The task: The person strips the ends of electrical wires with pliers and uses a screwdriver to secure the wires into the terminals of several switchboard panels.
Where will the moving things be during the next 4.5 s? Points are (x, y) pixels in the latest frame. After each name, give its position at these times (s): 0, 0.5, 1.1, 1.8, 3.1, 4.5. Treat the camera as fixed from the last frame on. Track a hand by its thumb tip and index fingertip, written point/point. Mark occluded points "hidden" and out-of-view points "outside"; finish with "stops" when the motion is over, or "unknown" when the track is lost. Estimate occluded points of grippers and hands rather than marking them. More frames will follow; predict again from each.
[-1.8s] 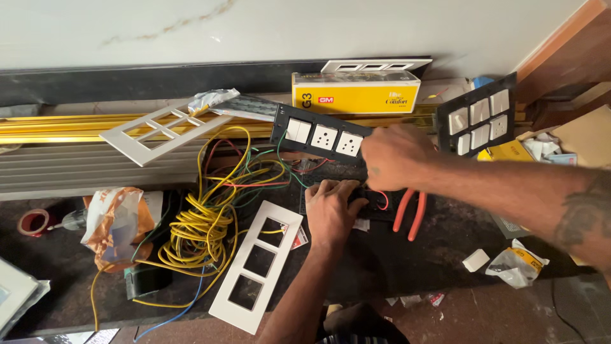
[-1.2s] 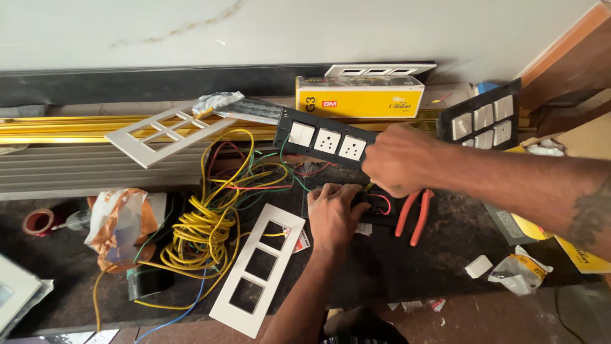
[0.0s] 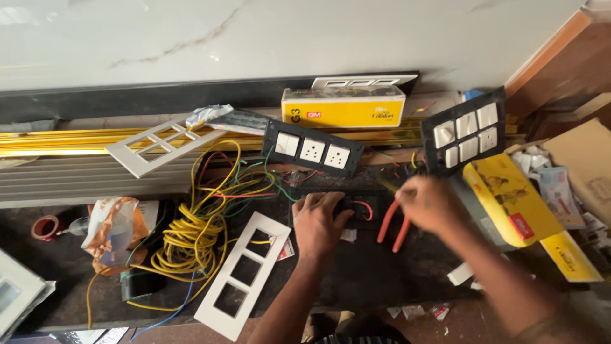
yellow tester screwdriver: (395, 191) (401, 193) (413, 214) (390, 181) stops
black switch panel with red wire loops: (346, 208) (352, 208) (360, 206) (335, 207) stops
left hand: (350, 212)/(340, 195) (355, 211)/(343, 193) (328, 212)/(330, 185) (311, 222)/(318, 209) (325, 209)/(321, 210) (327, 214)/(326, 198)
right hand: (398, 193)/(401, 192) (392, 213)/(399, 200) (395, 216)/(395, 196) (361, 218)/(355, 196) (348, 211)/(361, 213) (350, 202)/(354, 196)

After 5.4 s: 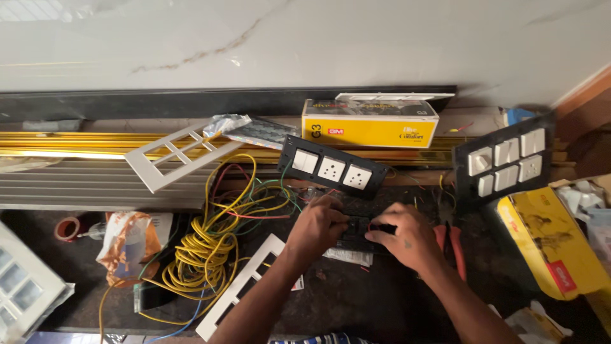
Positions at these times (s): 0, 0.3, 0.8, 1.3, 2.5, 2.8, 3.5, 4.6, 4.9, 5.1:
long red wire: (246, 215) (246, 215) (246, 215) (246, 215) (245, 239) (243, 239) (251, 220) (308, 225) (313, 229) (305, 249)
left hand: (345, 226)/(347, 217) (345, 229)/(345, 221) (307, 235)/(304, 224) (308, 217)/(302, 211) (305, 255)/(304, 245) (301, 267)/(299, 261) (288, 272)/(283, 261) (251, 235)/(244, 211) (246, 234)/(243, 209) (261, 252)/(258, 220)
right hand: (367, 238)/(374, 222) (369, 240)/(376, 225) (382, 249)/(394, 218) (383, 249)/(393, 221) (384, 248)/(391, 219) (365, 242)/(372, 219) (282, 232)/(285, 217) (380, 232)/(383, 231) (373, 241)/(376, 238) (348, 259)/(348, 253)

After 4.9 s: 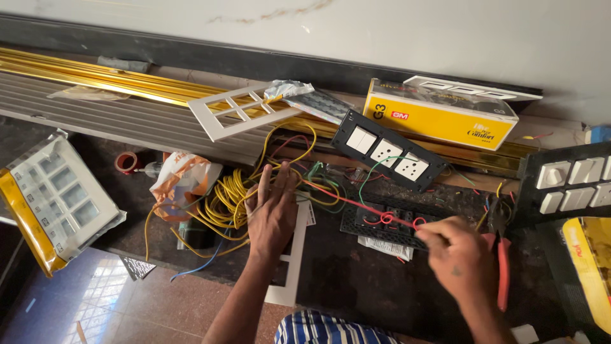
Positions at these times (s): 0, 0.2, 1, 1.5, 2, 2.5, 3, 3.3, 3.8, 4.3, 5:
yellow tester screwdriver: (482, 221) (482, 221) (482, 221) (482, 221) (482, 221) (482, 221) (482, 221) (482, 221) (482, 221) (482, 221) (514, 254)
red-handled pliers: (499, 248) (499, 248) (494, 242) (497, 248) (405, 253) (399, 248) (398, 251) (397, 246) (392, 242) (462, 228) (515, 257)
long red wire: (361, 205) (349, 224) (313, 210) (317, 211) (319, 211) (317, 211) (319, 211) (318, 208) (315, 206) (317, 209) (320, 214)
left hand: (291, 199)/(293, 174) (305, 218)/(308, 186) (361, 240)/(366, 229) (374, 227)/(377, 221) (380, 221)/(379, 221) (376, 223)/(374, 222) (388, 243)/(371, 232) (378, 229)/(360, 238) (372, 221)/(357, 230) (378, 214)/(369, 210) (371, 225)/(369, 223)
right hand: (420, 231)/(424, 229) (390, 243)/(391, 237) (460, 243)/(483, 237) (489, 261)/(496, 274) (402, 272)/(394, 265) (397, 268)/(401, 251) (395, 269)/(401, 275) (395, 263)/(401, 256) (389, 261)/(395, 262) (446, 242)/(461, 246) (461, 245)/(478, 243)

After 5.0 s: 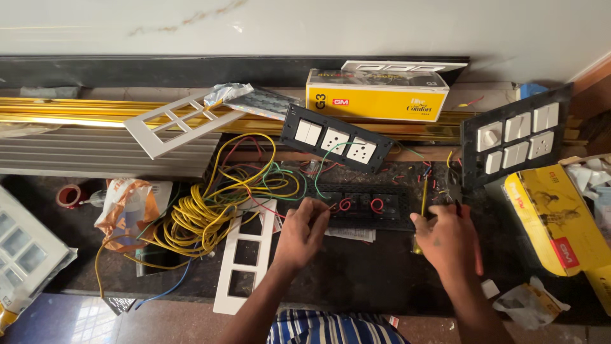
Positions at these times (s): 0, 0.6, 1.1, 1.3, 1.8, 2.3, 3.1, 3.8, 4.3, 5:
yellow tester screwdriver: (421, 220) (355, 222) (361, 234) (345, 242) (343, 244) (363, 225) (362, 223) (329, 208) (328, 202) (333, 182)
black switch panel with red wire loops: (361, 205) (361, 205) (361, 205) (361, 205) (361, 205) (361, 205) (361, 205) (344, 203) (339, 204) (337, 204)
long red wire: (275, 212) (271, 209) (274, 208) (272, 207) (272, 209) (274, 208) (271, 209) (266, 211) (263, 204) (261, 203)
left hand: (326, 214)/(324, 212) (328, 220)/(332, 215) (328, 228)/(329, 227) (328, 224)/(328, 224) (329, 227)/(330, 226) (329, 226)/(331, 224) (330, 226)/(329, 224) (324, 215)/(315, 207) (327, 215)/(321, 200) (318, 206)/(312, 201)
right hand: (416, 217)/(432, 213) (345, 220)/(344, 206) (348, 226)/(340, 237) (338, 242)/(346, 222) (338, 244)/(346, 224) (348, 230)/(345, 227) (339, 226)/(339, 222) (341, 214)/(338, 194) (337, 204)/(340, 196) (326, 195)/(346, 192)

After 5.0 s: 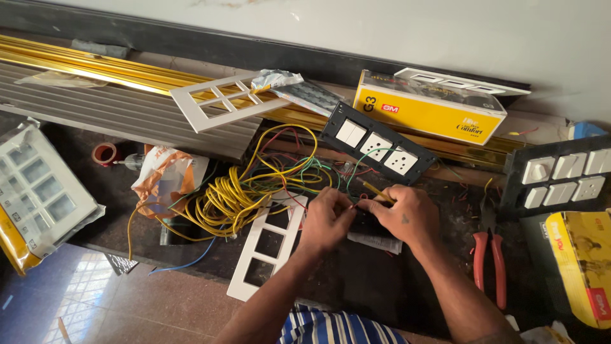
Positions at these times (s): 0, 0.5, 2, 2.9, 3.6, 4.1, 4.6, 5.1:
yellow tester screwdriver: (380, 194) (381, 192) (386, 193) (388, 192) (407, 215) (385, 218) (411, 221) (399, 216)
long red wire: (294, 199) (295, 200) (301, 206) (304, 208) (303, 206) (299, 205) stops
left hand: (351, 212)/(346, 207) (353, 209)/(349, 204) (358, 230)/(355, 233) (365, 228)/(361, 234) (369, 232)/(365, 229) (361, 230)/(351, 242) (361, 225)/(352, 239) (360, 222)/(350, 236)
right hand: (361, 204)/(382, 204) (365, 207)/(373, 197) (371, 205)/(376, 197) (371, 203)/(378, 193) (378, 222)/(375, 224) (375, 240)/(384, 225) (415, 221)/(418, 213) (399, 207)/(405, 199)

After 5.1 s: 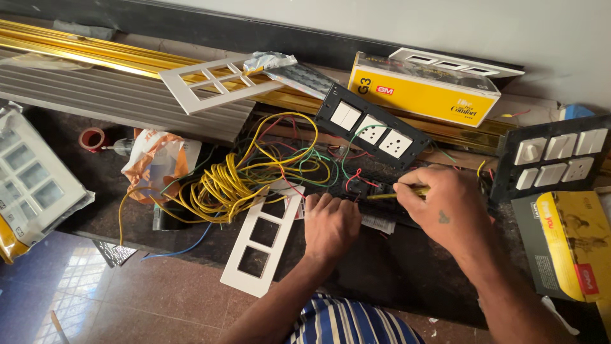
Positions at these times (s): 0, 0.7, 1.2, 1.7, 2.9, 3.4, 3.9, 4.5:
yellow tester screwdriver: (396, 195) (387, 185) (371, 187) hidden (363, 189) (362, 192) (362, 190) (365, 187)
right hand: (396, 187)/(402, 179) (388, 174)/(393, 169) (372, 183)/(393, 186) (363, 186)/(376, 178) (368, 180)/(387, 172) stops

